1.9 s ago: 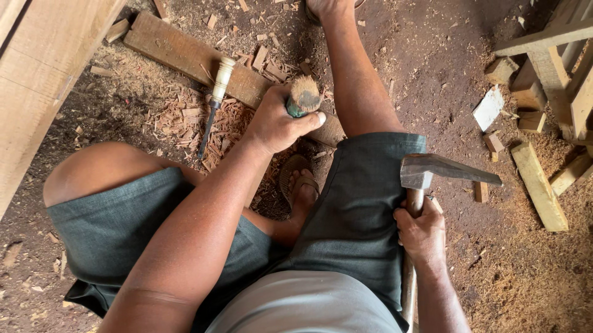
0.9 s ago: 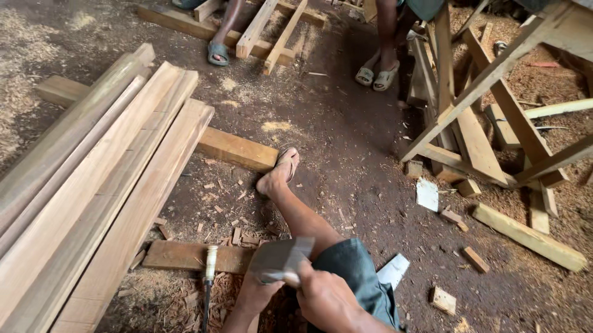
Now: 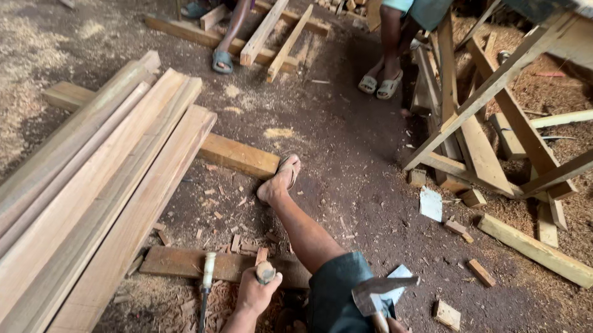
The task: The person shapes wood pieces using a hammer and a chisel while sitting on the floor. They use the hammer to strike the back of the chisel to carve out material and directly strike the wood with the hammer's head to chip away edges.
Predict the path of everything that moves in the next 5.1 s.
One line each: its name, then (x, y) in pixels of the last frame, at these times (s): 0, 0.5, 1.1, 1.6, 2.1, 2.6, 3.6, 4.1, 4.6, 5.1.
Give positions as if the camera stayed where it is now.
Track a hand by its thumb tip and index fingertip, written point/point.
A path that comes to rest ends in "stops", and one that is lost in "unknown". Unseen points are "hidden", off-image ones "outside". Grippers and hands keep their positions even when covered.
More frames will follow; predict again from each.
adze-style hammer with wooden handle: (378, 314) (369, 283) (365, 274) (369, 281) (366, 282) (366, 283) (366, 281) stops
wide green-handled chisel: (263, 277) (222, 254) (270, 277) (293, 282) (290, 279) (288, 277) (288, 280) (280, 270) (278, 268) (277, 273)
left hand: (281, 271)/(276, 280) (236, 249)/(225, 238) (295, 272)/(287, 266) (315, 288)/(308, 276) (310, 282)/(303, 269) (310, 281)/(303, 266) (308, 281)/(303, 271) (301, 264)/(292, 260) (299, 258)/(288, 258) (297, 269)/(287, 262)

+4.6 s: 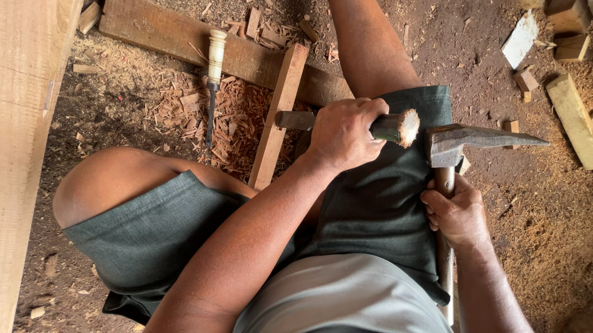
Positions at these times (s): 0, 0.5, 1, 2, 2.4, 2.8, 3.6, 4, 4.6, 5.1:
adze-style hammer with wooden handle: (445, 173) (444, 172) (443, 171) (449, 172) (445, 172) (462, 179) (411, 162) (437, 152) (434, 144) (440, 183)
wide green-handled chisel: (354, 125) (351, 132) (351, 141) (348, 117) (346, 124) (340, 126) (334, 129) (330, 104) (323, 107) (335, 96)
left hand: (390, 123)/(377, 119) (382, 137)/(376, 125) (379, 148)/(378, 135) (391, 112)/(378, 106) (384, 123)/(370, 112) (378, 124)/(365, 118) (363, 136)/(356, 124) (344, 134)/(346, 121) (340, 127)/(329, 121) (373, 101)/(353, 96)
right hand: (423, 195)/(429, 188) (424, 194)/(429, 187) (424, 194)/(429, 187) (429, 194)/(433, 186) (425, 193)/(431, 190) (433, 182)/(446, 176) (400, 173)/(416, 154) (419, 164)/(436, 156) (424, 165)/(441, 154) (429, 198)/(439, 188)

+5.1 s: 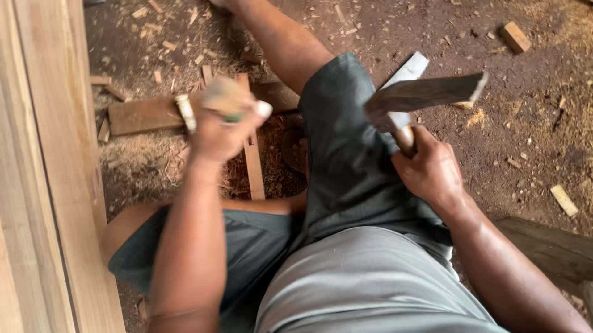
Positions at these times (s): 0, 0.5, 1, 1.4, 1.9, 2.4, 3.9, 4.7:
adze-style hammer with wooden handle: (403, 134) (414, 135) (421, 134) (422, 131) (387, 124) (326, 109) (408, 140) (405, 127)
wide green-handled chisel: (232, 117) (264, 103) (275, 100) (280, 106) (280, 114) (267, 120) (182, 92) (298, 154)
left hand: (264, 105)/(249, 109) (293, 103)/(285, 96) (305, 104)/(296, 97) (304, 111)/(296, 108) (302, 119)/(296, 115) (289, 127)/(286, 123) (214, 99)/(197, 97) (324, 159)/(314, 151)
right hand: (399, 153)/(408, 139) (410, 157)/(419, 143) (419, 158)/(422, 149) (419, 155)/(425, 149) (378, 139)/(389, 129) (325, 125)/(331, 101) (401, 160)/(409, 147) (400, 150)/(404, 141)

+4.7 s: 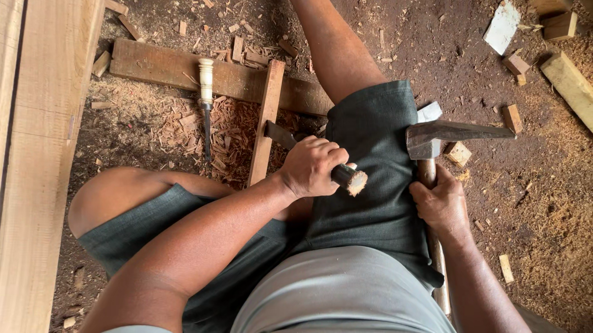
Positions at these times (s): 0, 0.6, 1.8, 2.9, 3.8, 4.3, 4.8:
adze-style hammer with wooden handle: (426, 165) (424, 170) (317, 136) (421, 157) (421, 153) (366, 119) (354, 119)
wide green-handled chisel: (320, 161) (313, 155) hidden (333, 93) (321, 102) (309, 97) (298, 107)
left hand: (344, 173)/(338, 163) (337, 157)/(330, 153) (315, 84)/(315, 70) (368, 113)/(347, 105) (343, 110)/(342, 101) (331, 107)/(324, 107) (320, 114)/(321, 107)
right hand: (415, 185)/(419, 177) (416, 191)/(421, 184) outside (411, 178)/(418, 168) (408, 167)/(419, 161) (372, 137)/(382, 121) (364, 145)/(373, 128)

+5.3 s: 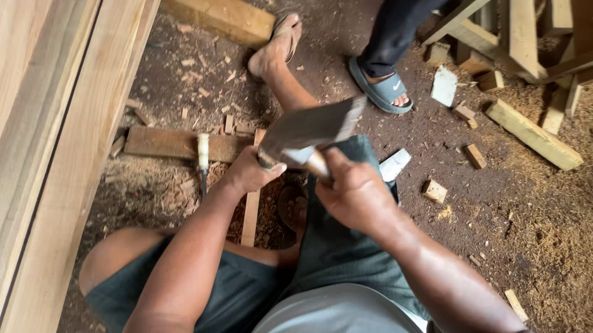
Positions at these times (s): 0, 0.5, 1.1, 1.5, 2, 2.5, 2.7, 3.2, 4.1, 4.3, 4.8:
adze-style hammer with wooden handle: (310, 159) (312, 166) (380, 194) (381, 190) (341, 169) (303, 165) (287, 165) (301, 176) (365, 192) stops
wide green-handled chisel: (266, 162) (263, 167) (268, 147) (269, 148) (267, 155) (258, 159) (259, 165) (260, 177) (164, 162) (159, 181) (159, 181)
narrow white-handled chisel: (203, 167) (203, 167) (203, 167) (203, 167) (203, 167) (203, 167) (203, 167) (203, 167) (203, 167) (191, 150) (200, 135)
left hand: (283, 167)/(283, 163) (281, 175)/(280, 160) (295, 152)/(279, 159) (294, 153)/(288, 153) (285, 160)/(282, 160) (281, 165)/(283, 152) (275, 169)/(277, 153) (276, 185)/(273, 172) (183, 157)/(175, 153) (197, 148)/(189, 144) (211, 128)/(207, 132)
right hand: (321, 183)/(322, 160) (326, 188)/(331, 178) (373, 211)/(378, 203) (373, 210)/(377, 205) (337, 179)/(344, 169) (310, 182)/(317, 183) (305, 185)/(307, 172) (315, 199)/(318, 183) (362, 210)/(367, 200) (359, 210)/(364, 200) (358, 210)/(361, 205)

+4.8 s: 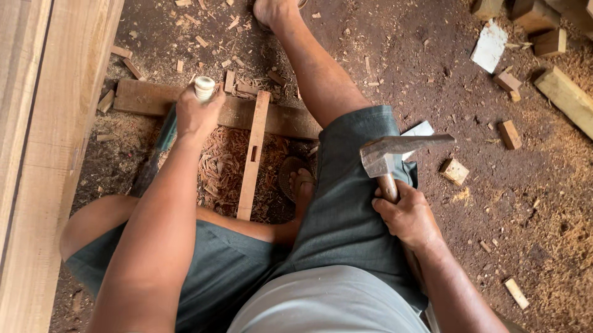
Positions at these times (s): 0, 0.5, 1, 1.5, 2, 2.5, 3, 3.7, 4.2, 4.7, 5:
adze-style hammer with wooden handle: (385, 181) (381, 177) (383, 177) (382, 179) (311, 155) (308, 143) (357, 180) (407, 175) (404, 174) (277, 146) (291, 150)
narrow white-handled chisel: (202, 104) (228, 131) (243, 152) (255, 179) (275, 146) (262, 145) (249, 159) (192, 136) (210, 139) (227, 144) (236, 147)
left hand: (218, 93)/(214, 98) (221, 92)/(217, 102) (245, 160)/(247, 156) (254, 187)/(258, 185) (278, 143)/(284, 135) (268, 146)/(273, 145) (271, 152)/(261, 156) (240, 103)/(237, 121) (257, 126)/(248, 133) (276, 144)/(276, 131) (278, 147)/(280, 127)
right hand: (375, 201)/(378, 195) (372, 199)/(374, 194) (373, 200)/(375, 194) (373, 198)/(377, 190) (329, 171)/(330, 159) (325, 165)/(331, 148) (359, 197)/(366, 186) (393, 198)/(397, 194) (392, 200)/(395, 193) (295, 159)/(302, 149) (296, 164)/(301, 147)

